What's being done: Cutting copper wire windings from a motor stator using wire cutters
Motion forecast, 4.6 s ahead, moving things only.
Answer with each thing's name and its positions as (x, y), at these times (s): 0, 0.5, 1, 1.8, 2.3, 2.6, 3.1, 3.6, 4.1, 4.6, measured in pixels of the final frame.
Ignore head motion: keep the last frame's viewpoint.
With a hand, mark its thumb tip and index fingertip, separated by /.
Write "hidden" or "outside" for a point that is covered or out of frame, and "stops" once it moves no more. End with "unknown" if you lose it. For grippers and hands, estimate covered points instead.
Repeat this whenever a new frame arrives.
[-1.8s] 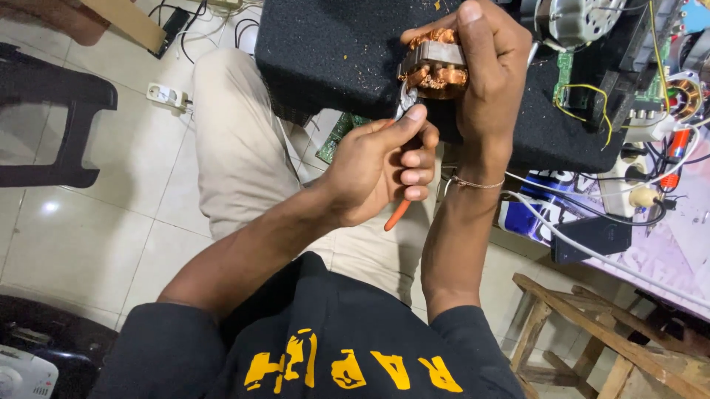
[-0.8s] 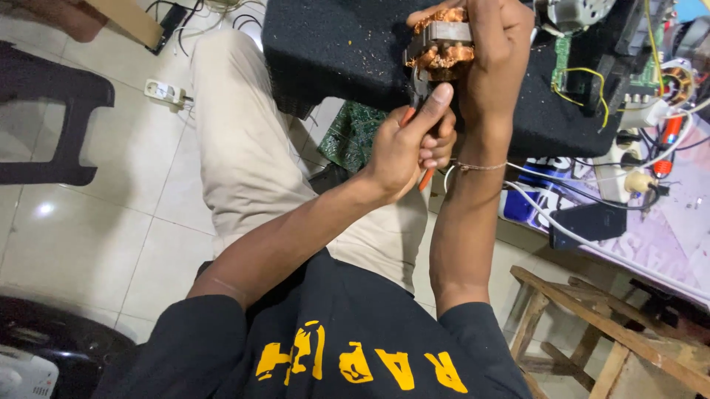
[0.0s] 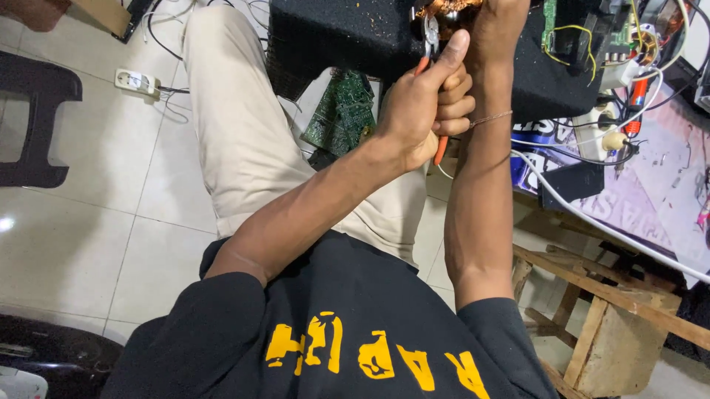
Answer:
orange-handled wire cutters: (433, 80) (433, 91) (416, 83) (421, 73) (432, 62) (433, 61) (408, 64) (412, 59) (433, 73) (435, 68)
motor stator with copper windings: (447, 7) (444, 16) (442, 23) (446, 5) outside outside outside outside outside outside
left hand: (456, 42)/(441, 91) (445, 51)/(427, 85) (442, 53)/(434, 99) (433, 50)/(465, 72) (437, 33)/(479, 64) (451, 29)/(456, 82) (449, 58)/(419, 106) (438, 56)/(425, 88) (443, 41)/(483, 74) (449, 37)/(483, 71)
right hand: outside (488, 86)/(481, 88) (493, 109)/(488, 111) outside outside outside outside outside outside outside

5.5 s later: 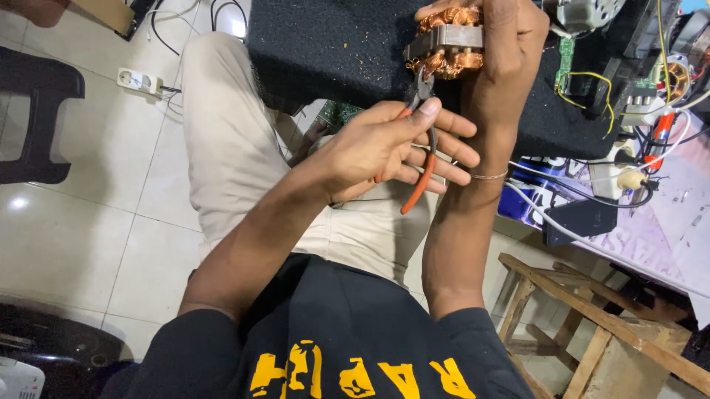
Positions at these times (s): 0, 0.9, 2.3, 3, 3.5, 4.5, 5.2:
orange-handled wire cutters: (417, 133) (394, 117) (408, 125) (386, 143) (385, 134) (385, 141) (384, 140)
motor stator with copper windings: (446, 41) (446, 42) (446, 29) (439, 47) (441, 56) (444, 38) (443, 38)
left hand: (433, 102)/(466, 131) (415, 106)/(402, 139) (423, 99)/(453, 124) (400, 92)/(418, 135) (420, 120)/(408, 160) (406, 136)/(412, 151) (380, 78)/(395, 128)
right hand: outside/(438, 11) outside/(458, 28) outside/(466, 31) outside/(432, 10) outside/(432, 19) outside/(464, 39) outside/(432, 4)

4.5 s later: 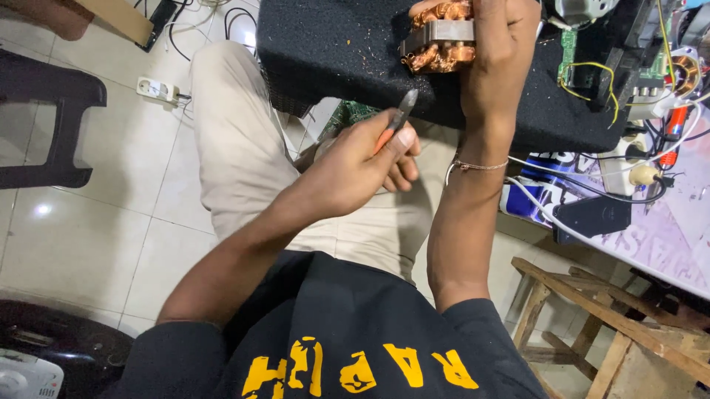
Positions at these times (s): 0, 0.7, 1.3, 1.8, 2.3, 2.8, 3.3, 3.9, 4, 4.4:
orange-handled wire cutters: (385, 139) (383, 137) (404, 148) (411, 144) (397, 127) (420, 139) (414, 127) (418, 130) (418, 129) (410, 126)
left hand: (405, 133)/(411, 149) (378, 77)/(393, 125) (397, 93)/(455, 112) (403, 99)/(462, 118) (405, 118)/(443, 124) (418, 103)/(459, 132) (405, 80)/(446, 110) (408, 73)/(432, 115) (408, 68)/(423, 115) (416, 67)/(425, 113)
right hand: outside/(461, 37) outside/(427, 3) outside/(430, 8) outside/(425, 5) outside/(479, 19) outside/(476, 24) outside/(476, 29) outside/(475, 37) outside/(473, 34) outside/(483, 23)

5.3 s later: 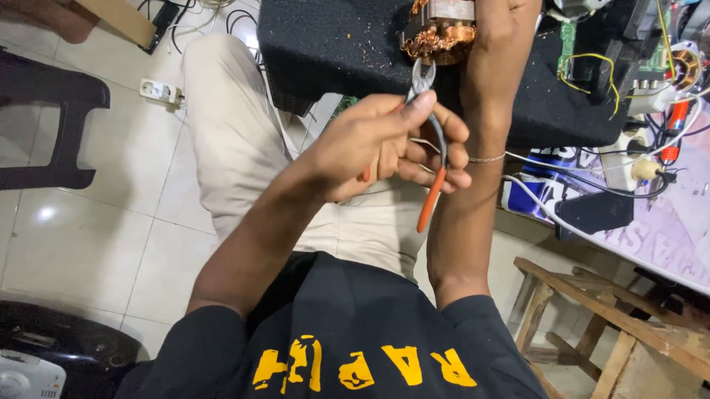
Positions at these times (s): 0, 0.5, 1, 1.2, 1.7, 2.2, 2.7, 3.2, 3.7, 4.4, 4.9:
orange-handled wire cutters: (414, 135) (406, 126) (392, 116) (390, 110) (365, 124) (393, 102) (385, 99) (383, 103) (380, 81) (380, 60) (378, 58)
motor stator with copper windings: (442, 22) (440, 23) (443, 23) (443, 26) (436, 34) (435, 36) (427, 30) (426, 36) (430, 27) (430, 19) (435, 19)
left hand: (419, 94)/(455, 136) (418, 75)/(439, 120) (405, 87)/(424, 119) (403, 57)/(428, 117) (404, 94)/(403, 146) (395, 58)/(424, 92) (403, 64)/(423, 71) (395, 58)/(421, 78) (422, 68)/(422, 85) (426, 42)/(417, 65) (393, 28)/(415, 60)
right hand: outside/(480, 26) outside/(481, 21) outside/(478, 25) outside/(470, 27) outside/(431, 9) outside/(422, 4) outside/(450, 25) outside/(440, 18) outside/(451, 14) outside outside/(478, 19)

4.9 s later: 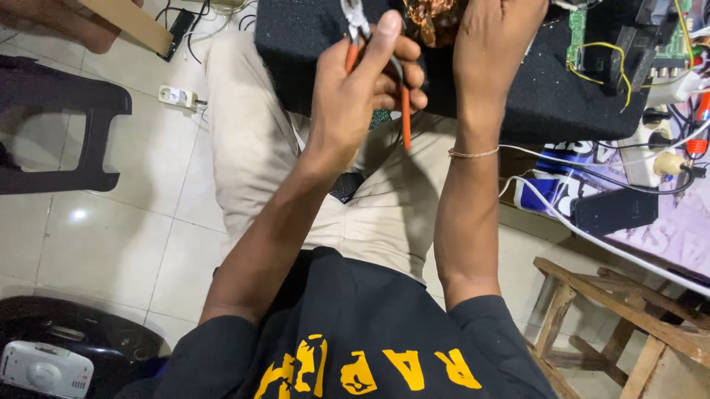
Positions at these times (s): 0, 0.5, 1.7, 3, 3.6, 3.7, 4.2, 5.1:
orange-handled wire cutters: (375, 58) (366, 105) (340, 114) (374, 136) (371, 158) (368, 154) (368, 156) (379, 165)
motor stator with copper windings: (437, 16) (448, 9) outside stops
left hand: (387, 27)/(414, 58) (381, 88)/(397, 103) (302, 83)/(359, 68) (351, 96)/(383, 121) (367, 121)/(390, 154) (358, 113)/(385, 147) (352, 123)/(381, 152) (368, 128)/(396, 163)
right hand: outside/(482, 13) outside (392, 148)/(386, 137) (420, 157)/(403, 138) (418, 171)/(405, 195) (418, 174)/(400, 170) (417, 166)/(387, 169) (432, 177)/(414, 210)

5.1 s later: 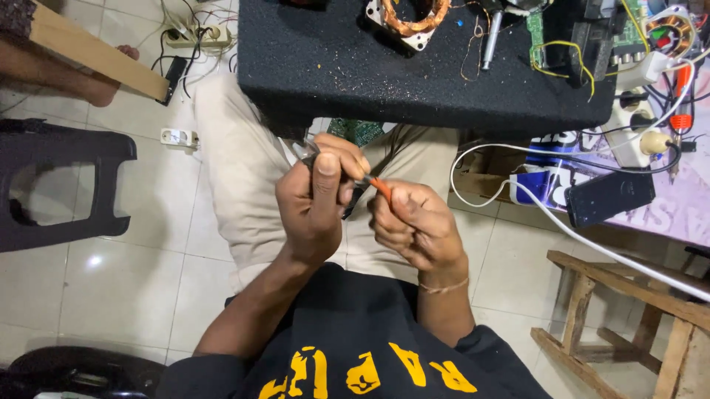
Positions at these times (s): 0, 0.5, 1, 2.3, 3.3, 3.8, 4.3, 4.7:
orange-handled wire cutters: (346, 180) (347, 171) (341, 167) (344, 158) (304, 151) (311, 147) (320, 152) (309, 146)
left hand: (326, 148)/(359, 176) (324, 144)/(357, 168) (315, 137)/(348, 161) (321, 132)/(356, 154) (258, 118)/(307, 132) (273, 120)/(319, 136) (285, 112)/(330, 143) (267, 110)/(317, 119)
right hand: (399, 185)/(389, 218) (393, 182)/(374, 192) (377, 175)/(362, 178) (388, 171)/(382, 172) (340, 157)/(332, 146) (348, 161)/(343, 141) (366, 160)/(368, 177) (354, 155)/(345, 139)

